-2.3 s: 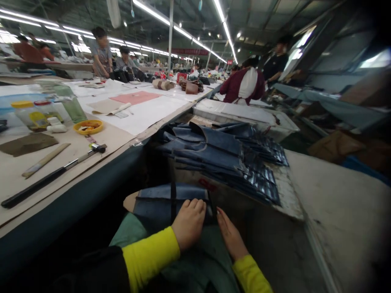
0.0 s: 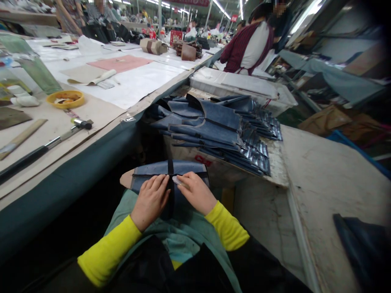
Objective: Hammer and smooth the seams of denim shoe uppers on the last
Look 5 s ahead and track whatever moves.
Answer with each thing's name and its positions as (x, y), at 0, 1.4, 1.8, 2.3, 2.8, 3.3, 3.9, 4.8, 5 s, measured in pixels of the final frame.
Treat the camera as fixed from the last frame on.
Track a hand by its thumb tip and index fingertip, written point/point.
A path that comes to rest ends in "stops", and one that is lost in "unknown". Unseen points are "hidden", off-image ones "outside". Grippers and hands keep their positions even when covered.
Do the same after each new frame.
blue denim shoe upper: (170, 181) (172, 175) (171, 172) (170, 171) (171, 171) (170, 173) (174, 178) stops
small white smoothing tool: (176, 180) (179, 177) (178, 178) (177, 177) (175, 173) (179, 174) (206, 172) (208, 178) (201, 177)
left hand: (169, 190)/(170, 177) (165, 178)/(168, 180) (165, 185)/(175, 180) (164, 185)/(176, 179) (165, 185)/(175, 177) (169, 187)/(177, 175) stops
right hand: (181, 185)/(176, 177) (184, 179)/(178, 176) (184, 182)/(177, 178) (183, 179)/(175, 176) (181, 179)/(175, 172) (184, 179)/(179, 172) (211, 178)/(206, 171) (213, 183)/(208, 176) (204, 182)/(200, 174)

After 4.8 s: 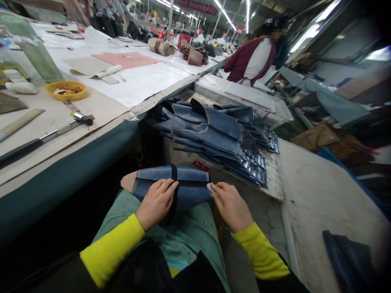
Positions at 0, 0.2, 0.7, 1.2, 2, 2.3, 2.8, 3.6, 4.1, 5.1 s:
small white smoothing tool: (210, 187) (204, 187) (204, 181) (176, 184) (174, 186) (176, 187) (178, 184) (172, 178) (161, 181) (142, 180)
left hand: (172, 194)/(179, 183) (170, 194)/(178, 183) (170, 195)/(178, 183) (166, 195)/(172, 184) (167, 193)/(172, 187) (166, 195)/(174, 185) (169, 194)/(175, 187) (168, 195)/(174, 184) (153, 192)/(158, 180) (135, 188)/(128, 171)
right hand: (215, 194)/(210, 186) (207, 192)/(202, 183) (208, 187)/(204, 180) (180, 190)/(176, 183) (179, 193)/(174, 184) (181, 192)/(175, 185) (181, 189)/(176, 183) (176, 183)/(170, 177) (167, 186)/(161, 181) (145, 185)/(140, 180)

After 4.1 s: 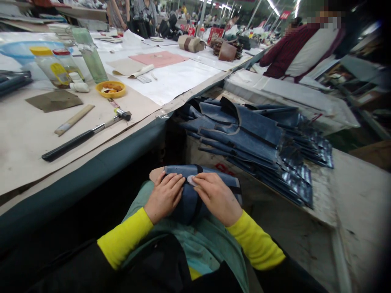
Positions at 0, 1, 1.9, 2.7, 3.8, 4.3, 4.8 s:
small white smoothing tool: (191, 180) (171, 176) (190, 184) (219, 197) stops
black-handled hammer: (90, 133) (90, 133) (90, 133) (116, 132) (165, 180) (156, 186) (149, 195)
left hand: (182, 190)/(187, 179) (164, 183)/(157, 166) (164, 185)/(159, 167) (111, 145)/(109, 153) (153, 202)/(151, 207) (142, 203)/(139, 206) (136, 209)/(133, 210)
right hand: (197, 187)/(191, 180) (175, 182)/(169, 176) (195, 189)/(187, 184) (225, 207)/(218, 195) stops

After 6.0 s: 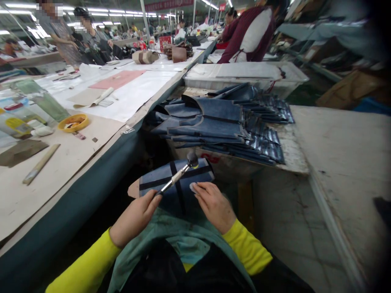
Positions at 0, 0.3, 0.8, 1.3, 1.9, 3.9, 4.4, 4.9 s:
wooden last board: (134, 190) (133, 190) (133, 191) (133, 191) (136, 191) (179, 177) (176, 178) (186, 177)
small white smoothing tool: (193, 187) (192, 186) (192, 187) (193, 186) (212, 163) hidden (241, 137) (230, 116)
black-handled hammer: (168, 185) (185, 182) (149, 201) (115, 171) (93, 138) stops
left hand: (159, 197)/(159, 202) (179, 189)/(174, 194) (141, 213)/(141, 220) (114, 184)/(113, 189) (128, 168)/(131, 160) (185, 165)/(185, 163) (184, 165)/(185, 164) (188, 152)/(191, 140)
right hand: (199, 195)/(192, 186) (197, 194)/(190, 185) (197, 193)/(190, 185) (195, 192)/(192, 181) (205, 166)/(206, 169) unknown

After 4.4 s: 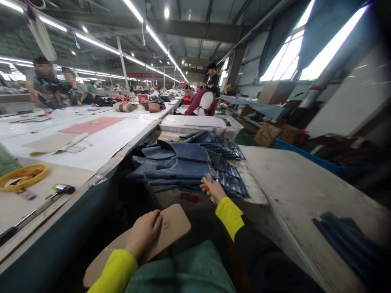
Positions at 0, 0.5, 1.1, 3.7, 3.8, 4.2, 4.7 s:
wooden last board: (153, 236) (164, 231) (164, 231) (93, 271) (91, 273) (100, 268) (107, 264)
small white smoothing tool: (209, 178) (197, 161) hidden (201, 197) (194, 201) (202, 218) (209, 225)
blue denim shoe upper: (180, 154) (181, 153) (182, 157) (162, 231) (162, 229) (168, 248) (166, 231)
left hand: (161, 216)/(162, 214) (165, 200)/(167, 186) (172, 161)/(172, 163) (101, 272)/(103, 257) (93, 272)/(98, 259) (93, 260)/(103, 249) (103, 254)/(111, 251)
right hand: (203, 179)/(202, 183) (191, 161)/(191, 165) (196, 175)/(196, 173) (189, 201)/(187, 194) (183, 206)/(181, 198) (194, 221)/(191, 216) (199, 227)/(196, 217)

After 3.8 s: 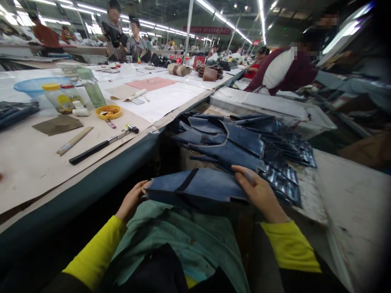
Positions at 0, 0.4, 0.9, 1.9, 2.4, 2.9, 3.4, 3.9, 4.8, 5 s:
small white smoothing tool: (249, 177) (245, 196) (250, 205) (230, 187) (240, 206) (241, 208) (241, 209) (239, 209) (219, 195) (212, 194)
blue denim shoe upper: (195, 188) (197, 201) (198, 190) (189, 200) (189, 194) (188, 192) (188, 191) (188, 192) (186, 189) (185, 188)
left hand: (149, 188)/(151, 182) (151, 181)/(155, 178) (158, 180)/(160, 182) (154, 177)/(155, 178) (206, 199)/(214, 192) (216, 204)/(223, 195) (217, 204)/(223, 198) (227, 207)/(231, 198) (210, 206)/(217, 198) (204, 204)/(211, 197)
right hand: (235, 176)/(231, 170) (235, 194)/(232, 190) (238, 202)/(236, 193) (224, 186)/(218, 188) (232, 204)/(229, 198) (232, 205)/(228, 199) (233, 205)/(228, 199) (235, 207)/(231, 198) (223, 203)/(217, 193) (216, 203)/(210, 192)

